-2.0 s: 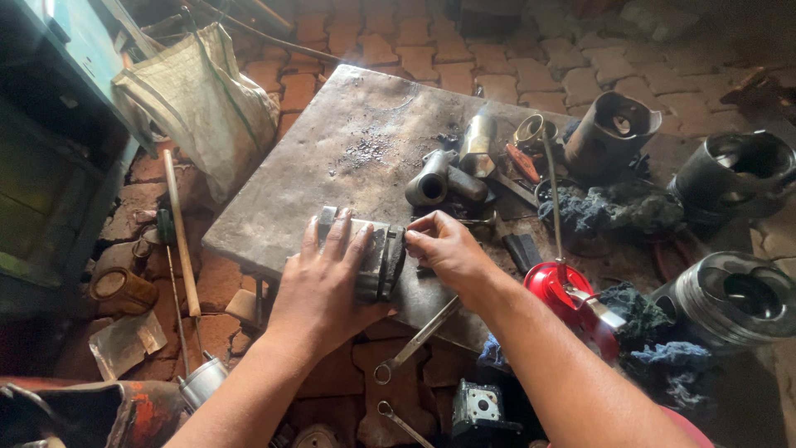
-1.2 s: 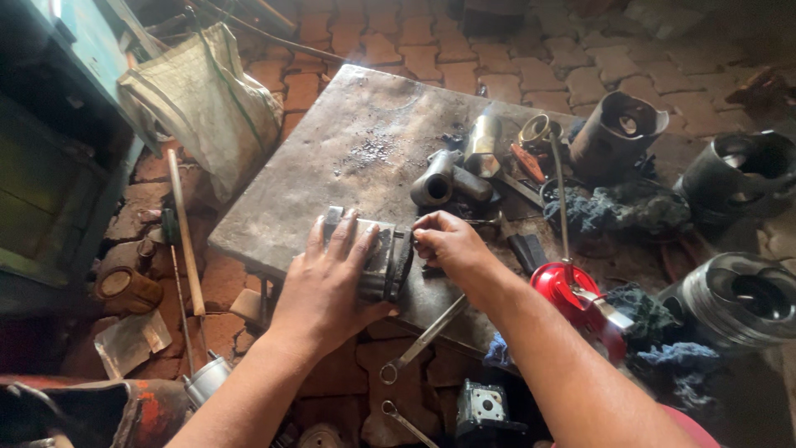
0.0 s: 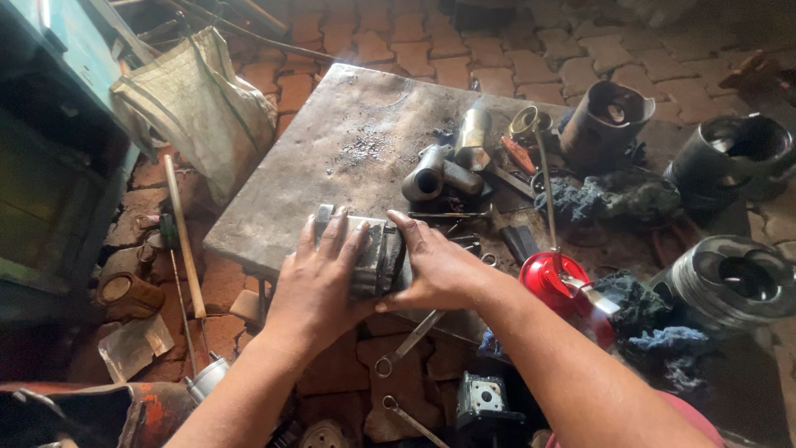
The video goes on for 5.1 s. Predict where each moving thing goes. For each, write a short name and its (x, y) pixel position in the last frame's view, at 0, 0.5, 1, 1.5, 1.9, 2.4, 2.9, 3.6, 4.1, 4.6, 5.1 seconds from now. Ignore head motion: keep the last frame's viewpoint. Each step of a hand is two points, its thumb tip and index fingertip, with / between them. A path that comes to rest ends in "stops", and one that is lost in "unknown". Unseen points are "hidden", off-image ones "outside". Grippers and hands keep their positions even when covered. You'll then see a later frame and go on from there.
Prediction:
metal gear pump body with shaft: (358, 254) (359, 255) (356, 255) (356, 255) (353, 255) (352, 259) (358, 256) (351, 255) (369, 264) (377, 265) (377, 262)
oval metal pump end cover: (392, 259) (411, 263) (434, 266) (458, 268) (452, 254) stops
rectangular metal flange plate with holes: (323, 228) (327, 226) (323, 226) (323, 227) (320, 229) (320, 229) (323, 227) (321, 235) (329, 261) (346, 284) (345, 281)
long dark bolt: (445, 215) (418, 229) (418, 234) (451, 219) stops
long steel ring spanner: (435, 316) (435, 316) (435, 316) (435, 316) (435, 316) (435, 316) (447, 316) (500, 394) (490, 371) (476, 341) (476, 341)
left hand: (377, 312)/(363, 217) (377, 309)/(363, 221) (373, 315)/(364, 218) (373, 314)/(363, 219) (373, 316)/(361, 218) (367, 318)/(361, 223) (373, 313)/(361, 222) (362, 265)/(312, 211) (338, 238)/(318, 248) (340, 260)/(308, 260) (343, 274)/(367, 293)
right hand: (381, 311)/(393, 207) (396, 303)/(406, 222) (420, 310)/(430, 225) (472, 269)/(492, 226) (457, 242)/(465, 208) (385, 425)/(382, 378) (388, 409)/(397, 370) (396, 365)/(402, 319) (378, 327)/(408, 259) (383, 316)/(421, 253) (372, 310)/(401, 252)

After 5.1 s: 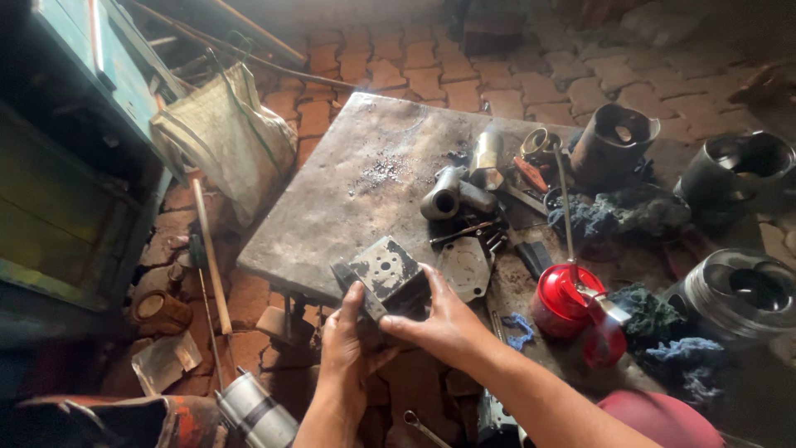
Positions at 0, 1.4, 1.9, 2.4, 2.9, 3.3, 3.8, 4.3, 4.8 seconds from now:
metal gear pump body with shaft: (391, 276) (379, 291) (387, 295) (379, 306) (375, 295) (376, 291) (372, 268) (385, 251) (458, 229)
rectangular metal flange plate with holes: (361, 295) (361, 320) (375, 338) (366, 345) (362, 335) (368, 331) (365, 326) (364, 319) (365, 285)
left hand: (359, 289)/(381, 306) (387, 337)/(327, 298) (417, 344)/(345, 311) (417, 348)/(345, 314) (413, 335)/(333, 303) (418, 333)/(341, 299) (414, 333)/(335, 297) (414, 333)/(333, 298) (402, 301)/(319, 282)
right hand: (387, 322)/(413, 266) (394, 246)/(396, 242) (395, 243)/(392, 250) (385, 259)/(387, 256) (379, 252)/(384, 246) (381, 255)/(379, 242) (370, 309)/(390, 237) (375, 272)/(406, 229) (488, 215)/(471, 211)

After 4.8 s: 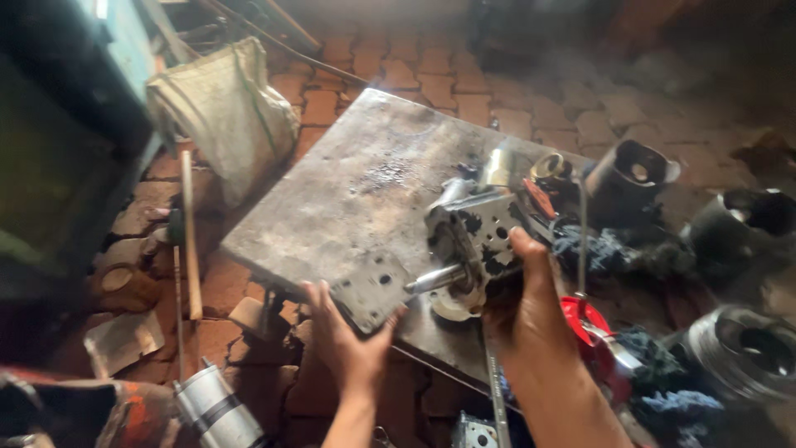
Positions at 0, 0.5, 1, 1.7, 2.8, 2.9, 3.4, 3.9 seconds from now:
metal gear pump body with shaft: (479, 243) (478, 266) (455, 271) (403, 264) (404, 277) (405, 280) (406, 275) (402, 271)
rectangular metal flange plate with holes: (372, 289) (360, 233) (354, 205) stops
left hand: (400, 308)/(317, 278) (363, 267)/(302, 228) (351, 233)/(286, 187) (347, 258)/(355, 253) (371, 260)/(388, 264) (371, 257)/(388, 262) (371, 253)/(388, 258) (367, 251)/(385, 253)
right hand: (516, 233)/(494, 225) (514, 256)/(488, 252) (472, 266)/(481, 263) (383, 296)/(425, 247) (388, 317)/(434, 249) (389, 320)/(434, 250) (388, 314)/(436, 249) (386, 312)/(433, 242)

